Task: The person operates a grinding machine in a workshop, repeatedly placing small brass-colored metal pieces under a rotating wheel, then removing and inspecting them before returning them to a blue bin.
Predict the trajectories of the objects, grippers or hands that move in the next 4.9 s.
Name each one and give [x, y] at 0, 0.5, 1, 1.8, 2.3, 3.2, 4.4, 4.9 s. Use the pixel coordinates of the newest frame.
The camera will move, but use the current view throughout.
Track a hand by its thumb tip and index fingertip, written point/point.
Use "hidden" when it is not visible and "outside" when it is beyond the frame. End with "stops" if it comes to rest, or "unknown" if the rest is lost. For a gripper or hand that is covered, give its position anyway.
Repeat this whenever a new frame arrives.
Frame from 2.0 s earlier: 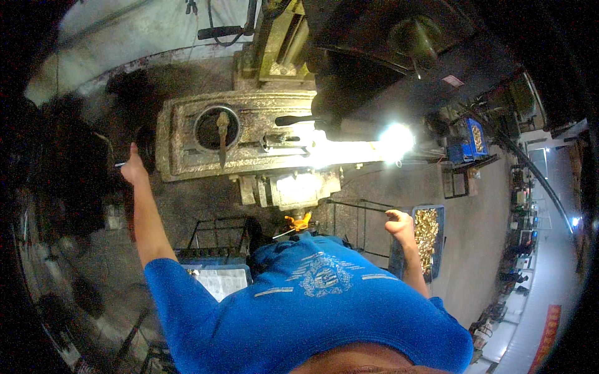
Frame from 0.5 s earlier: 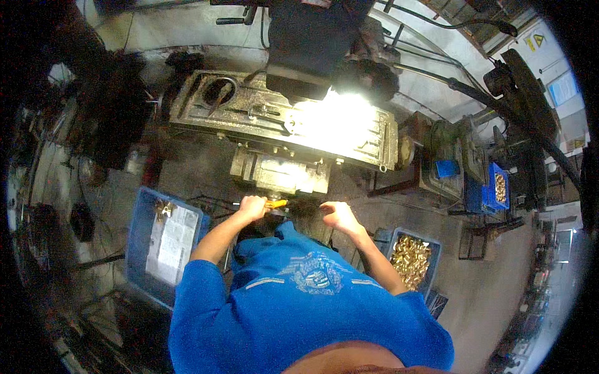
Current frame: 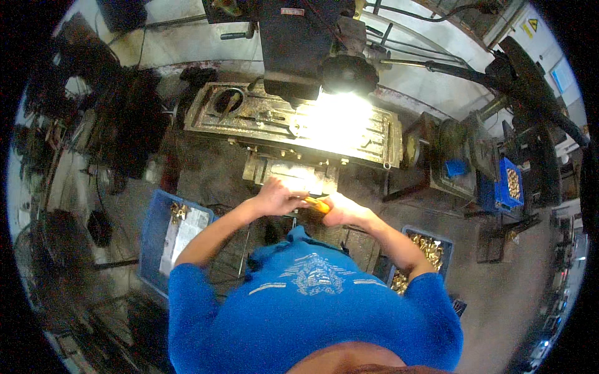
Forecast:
yellow-handled tool with metal shaft: [316, 203] [300, 201] [288, 200] [282, 205] stops
small brass fitting: hidden hidden hidden hidden [181, 223] [302, 193] [296, 126] [298, 125]
left hand: [303, 203]/[306, 193] [237, 153]/[235, 146] [210, 174]/[207, 167] [176, 224]/[174, 227] [183, 228]/[179, 228] [303, 202]/[304, 192] [301, 131]/[299, 127] [303, 127]/[298, 124]
right hand: [327, 219]/[316, 207] [325, 148]/[325, 141] [294, 211]/[286, 199] [304, 203]/[304, 198] [333, 218]/[332, 214] [315, 199]/[304, 187] [363, 231]/[363, 219] [406, 215]/[405, 196]

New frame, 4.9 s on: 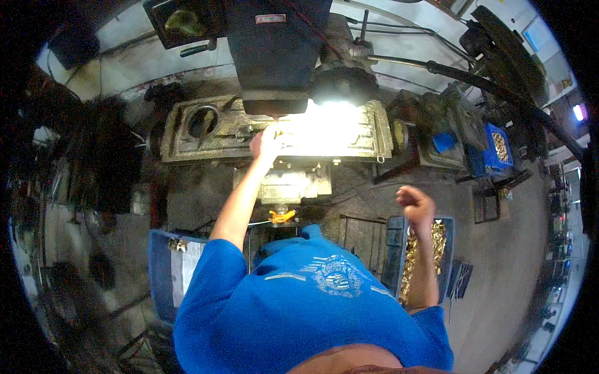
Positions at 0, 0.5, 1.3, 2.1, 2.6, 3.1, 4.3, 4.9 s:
long black machine lever: [487, 89] [487, 89] [395, 171] [364, 162] [360, 163] [359, 158] [355, 155] [354, 155]
left hand: [284, 136]/[279, 133] [287, 138]/[273, 144] [284, 139]/[270, 145] stops

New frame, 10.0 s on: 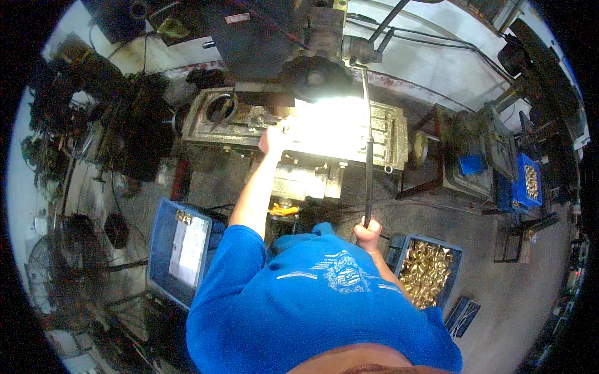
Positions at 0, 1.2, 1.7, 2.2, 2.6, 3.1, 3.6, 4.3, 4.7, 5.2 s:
long black machine lever: [370, 157] [390, 185] [482, 63] stops
small brass fitting: [284, 128] [287, 130] [290, 132] [297, 170] [311, 195] [295, 191] [300, 189] [301, 171] [304, 168] [305, 167]
left hand: [295, 131]/[280, 137] [296, 132]/[284, 136] [295, 131]/[291, 127] [307, 164]/[305, 159] [308, 200]/[311, 193] [300, 194]/[301, 187] [303, 190]/[304, 182] [304, 172]/[303, 167] [307, 166]/[305, 162] [309, 166]/[306, 163]
right hand: [359, 226]/[363, 228] [413, 285]/[410, 278] [398, 302]/[392, 287] [374, 270]/[375, 261] [326, 225]/[321, 195] [323, 206]/[316, 187] [311, 195]/[307, 181] [313, 172]/[304, 166] [314, 169]/[306, 162] [316, 168]/[308, 162]

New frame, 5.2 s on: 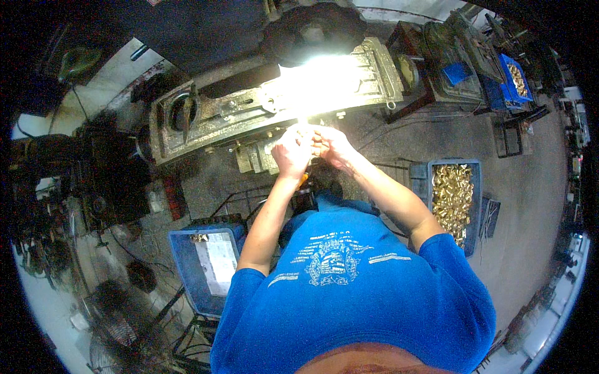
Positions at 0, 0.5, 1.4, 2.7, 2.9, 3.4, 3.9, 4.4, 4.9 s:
small brass fitting: [304, 134] [305, 133] [307, 138] [333, 142] [359, 156] [455, 212] hidden hidden hidden
left hand: [309, 131]/[303, 129] [309, 132]/[303, 129] [299, 140]/[303, 130] [329, 146]/[328, 142] [357, 164]/[358, 157] [340, 165]/[341, 159] [325, 176]/[328, 174] [341, 165]/[345, 163] [299, 196]/[297, 184]
right hand: [316, 130]/[304, 126] [316, 131]/[303, 127] [318, 163]/[306, 142] [336, 162]/[332, 138] [361, 172]/[354, 152] [451, 214]/[452, 213] [437, 209]/[439, 200] [371, 188]/[367, 172] [359, 206]/[353, 191]

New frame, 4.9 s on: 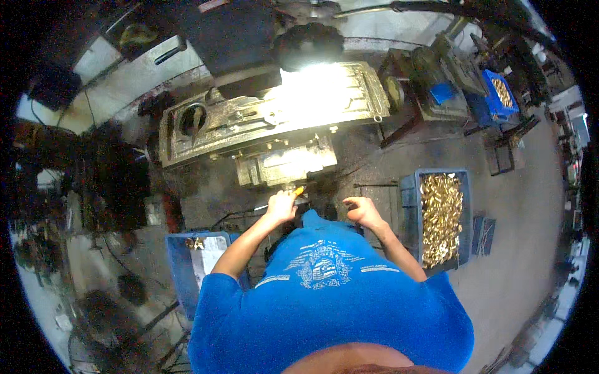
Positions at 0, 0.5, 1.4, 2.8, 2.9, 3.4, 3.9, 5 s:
yellow-handled tool with metal shaft: [296, 194] [292, 192] hidden [317, 189] [320, 191] [314, 202] [286, 195] [283, 196]
left hand: [293, 207]/[293, 196] [283, 200]/[279, 195] [249, 173]/[249, 168] [276, 165]/[277, 161] [278, 166]/[279, 163] [302, 204]/[301, 197] [275, 198]/[275, 194] [207, 241]/[200, 237]
right hand: [351, 213]/[345, 200] [328, 197]/[319, 179] [310, 131]/[307, 120] [321, 200]/[326, 197] [323, 200]/[326, 198] [323, 209]/[322, 200] [341, 209]/[338, 198] [331, 200]/[326, 192]

